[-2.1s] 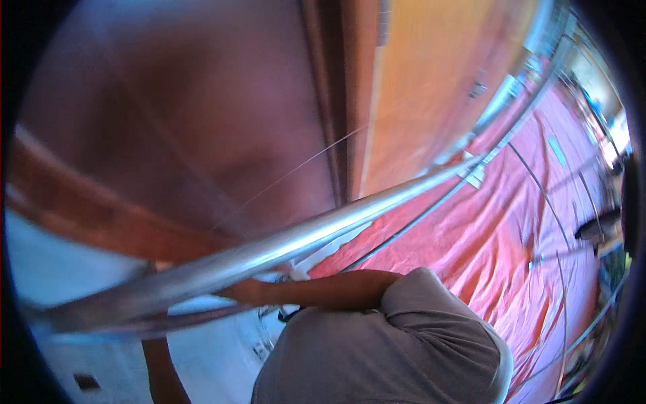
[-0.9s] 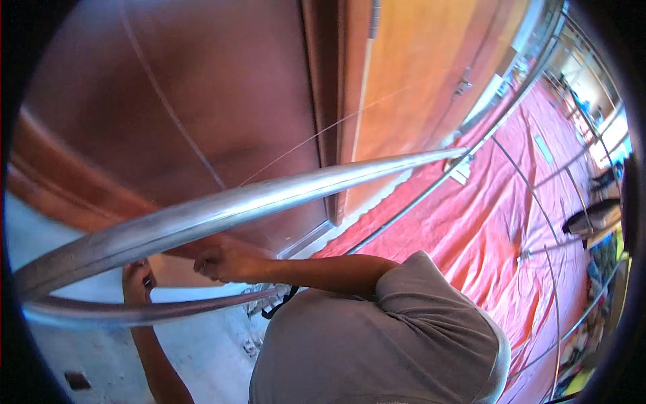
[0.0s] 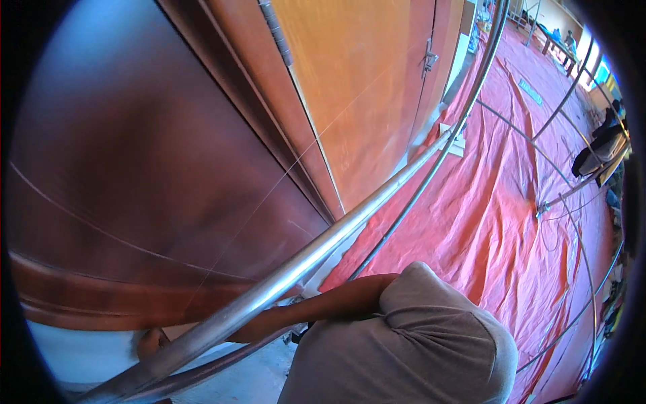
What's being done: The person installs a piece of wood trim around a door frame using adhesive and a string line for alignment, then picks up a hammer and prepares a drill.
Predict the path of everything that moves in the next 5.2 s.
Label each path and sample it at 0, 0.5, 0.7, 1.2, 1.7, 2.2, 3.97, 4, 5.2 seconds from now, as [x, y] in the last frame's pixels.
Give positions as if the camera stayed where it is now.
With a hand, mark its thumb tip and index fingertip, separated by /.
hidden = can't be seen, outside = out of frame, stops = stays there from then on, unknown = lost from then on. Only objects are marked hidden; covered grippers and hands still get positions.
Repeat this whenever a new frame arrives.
pale wooden block: [180, 331] [194, 336] [197, 335] [195, 335] [203, 329] [207, 334] [194, 342] stops
thin white string line: [283, 179] [282, 183] [285, 182] [289, 162] [298, 143] [277, 182] [209, 267] stops
left hand: [163, 339]/[160, 340] [166, 345]/[163, 342] [167, 343]/[165, 341] [162, 337]/[159, 340] [165, 322]/[167, 329] [170, 333]/[166, 329] [173, 344]/[168, 336] [177, 344]/[170, 336] [158, 341]/[157, 331]
right hand: [231, 338]/[221, 337] [233, 340]/[231, 340] [238, 346]/[231, 345] [236, 334]/[230, 333] [233, 326]/[229, 323] [244, 339]/[235, 335] [236, 325]/[234, 328] [232, 325]/[231, 327] [183, 337]/[177, 333]

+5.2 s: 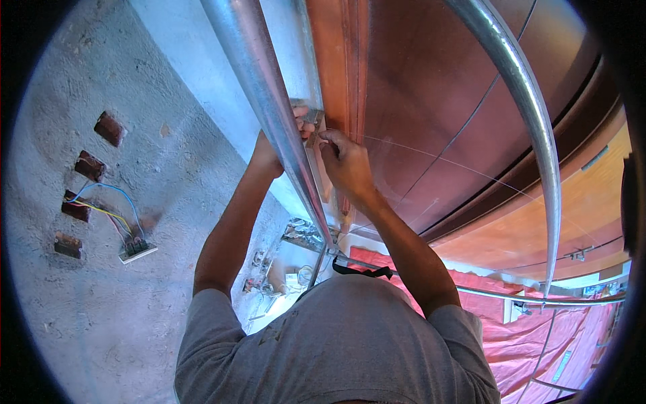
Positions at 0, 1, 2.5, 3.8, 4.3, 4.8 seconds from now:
thin white string line: [429, 155] [428, 156] [515, 186] [495, 171] [430, 154] [431, 154]
left hand: [299, 116]/[305, 112] [314, 121]/[309, 122] [302, 107]/[300, 105] [314, 119]/[312, 128] [314, 124]/[314, 119] [312, 124]/[311, 120]
right hand: [326, 144]/[324, 135] [358, 189]/[354, 187] [350, 185]/[344, 186] [360, 202]/[353, 200] [367, 208]/[362, 206] [359, 213]/[353, 211]

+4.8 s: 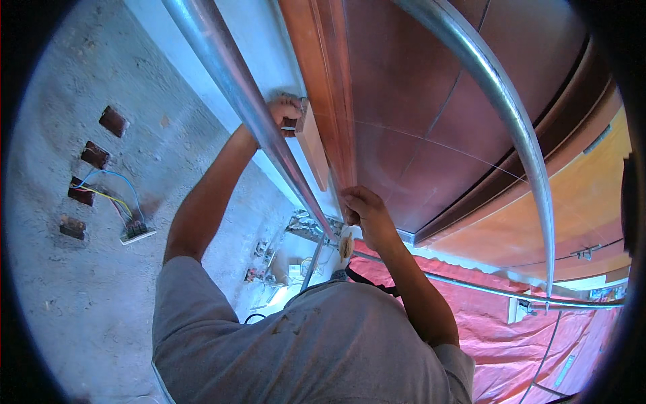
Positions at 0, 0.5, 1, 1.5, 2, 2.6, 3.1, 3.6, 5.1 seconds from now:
pale wooden block: [312, 143] [305, 141] [319, 135] [323, 133] [320, 133] [319, 130] [312, 135] [329, 156] hidden
thin white string line: [424, 139] [411, 135] [447, 147] [383, 128] [403, 133] [430, 142] stops
left hand: [303, 110]/[304, 107] [304, 145]/[303, 125] [336, 173]/[324, 139] [336, 174]/[327, 140] [333, 173]/[325, 139] [333, 169]/[324, 139] [330, 175]/[315, 146] [391, 231]/[388, 197] [515, 347]/[511, 345]
right hand: [349, 198]/[343, 196] [345, 183]/[342, 179] [354, 171]/[353, 164] [338, 159]/[341, 142] [355, 141]/[360, 131] [376, 182]/[376, 175] [399, 260]/[401, 253] [449, 308]/[450, 310] unknown

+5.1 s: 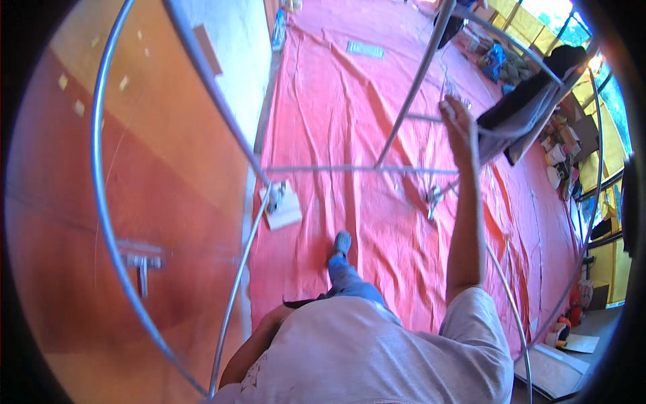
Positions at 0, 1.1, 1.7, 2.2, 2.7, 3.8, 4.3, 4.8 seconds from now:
left hand: [302, 312]/[302, 309] [310, 75]/[309, 78] [263, 112]/[259, 116] [285, 50]/[286, 55] [286, 57]/[283, 62] [319, 12]/[316, 14] outside/[340, 0] outside
right hand: [438, 105]/[446, 97] [398, 108]/[405, 109] [357, 84]/[360, 87] [357, 140]/[358, 143] [382, 41]/[385, 42] [371, 25]/[372, 27] [375, 18]/[376, 20] [396, 17]/[398, 19]

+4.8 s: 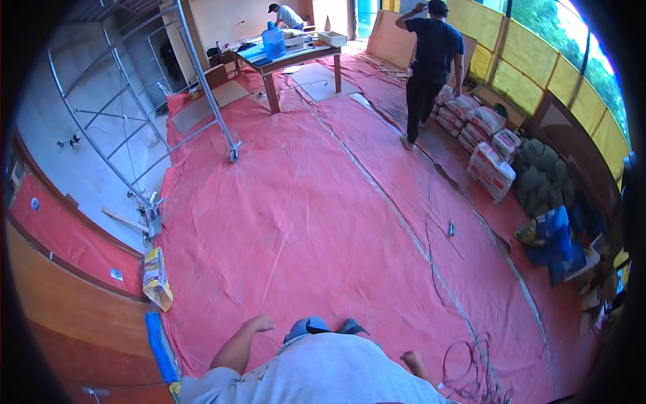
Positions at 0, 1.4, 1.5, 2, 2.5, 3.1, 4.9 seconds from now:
left hand: [277, 327]/[274, 323] [316, 167]/[310, 173] [319, 158]/[314, 164] [332, 80]/[331, 82] [328, 55]/[328, 58] [341, 53]/[344, 56] [312, 56]/[309, 55]
right hand: [398, 358]/[402, 358] [410, 135]/[412, 137] [408, 143]/[409, 145] [387, 127]/[388, 130] [371, 103]/[371, 106] [352, 116]/[348, 120] [346, 59]/[347, 61]

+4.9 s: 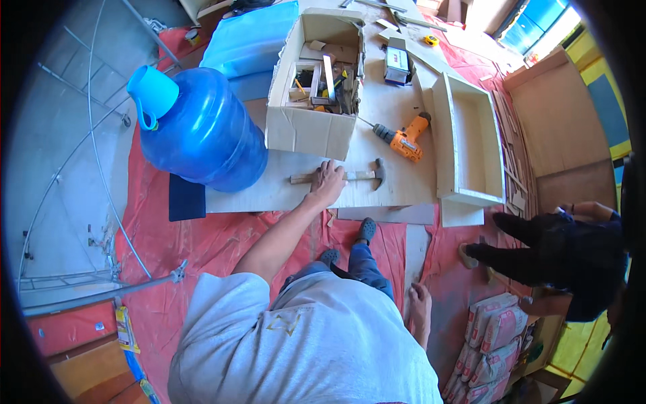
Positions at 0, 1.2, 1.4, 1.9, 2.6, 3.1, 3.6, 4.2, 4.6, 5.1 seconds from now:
claw hammer with wooden handle: [345, 176] [343, 177] [353, 180] [356, 178] [405, 101] [482, 130] [475, 160] [473, 153] [469, 145] [379, 166]
small dark nail: hidden hidden hidden hidden hidden hidden hidden hidden [375, 25] [326, 65]
left hand: [345, 185]/[340, 171] [279, 85]/[277, 83] [280, 86]/[277, 84] [305, 94]/[302, 92] [395, 145]/[391, 133] [398, 78]/[396, 75] [376, 52]/[377, 52] [379, 42]/[376, 43] [370, 24]/[373, 23] [324, 68]/[333, 66]
right hand: [411, 291]/[412, 286] [362, 179]/[360, 184] [364, 178]/[365, 180] [363, 178]/[365, 180] [405, 119]/[415, 113] [478, 130]/[481, 126] [469, 167]/[469, 165] [468, 158]/[468, 159] [463, 152]/[464, 150] [383, 182]/[380, 173]

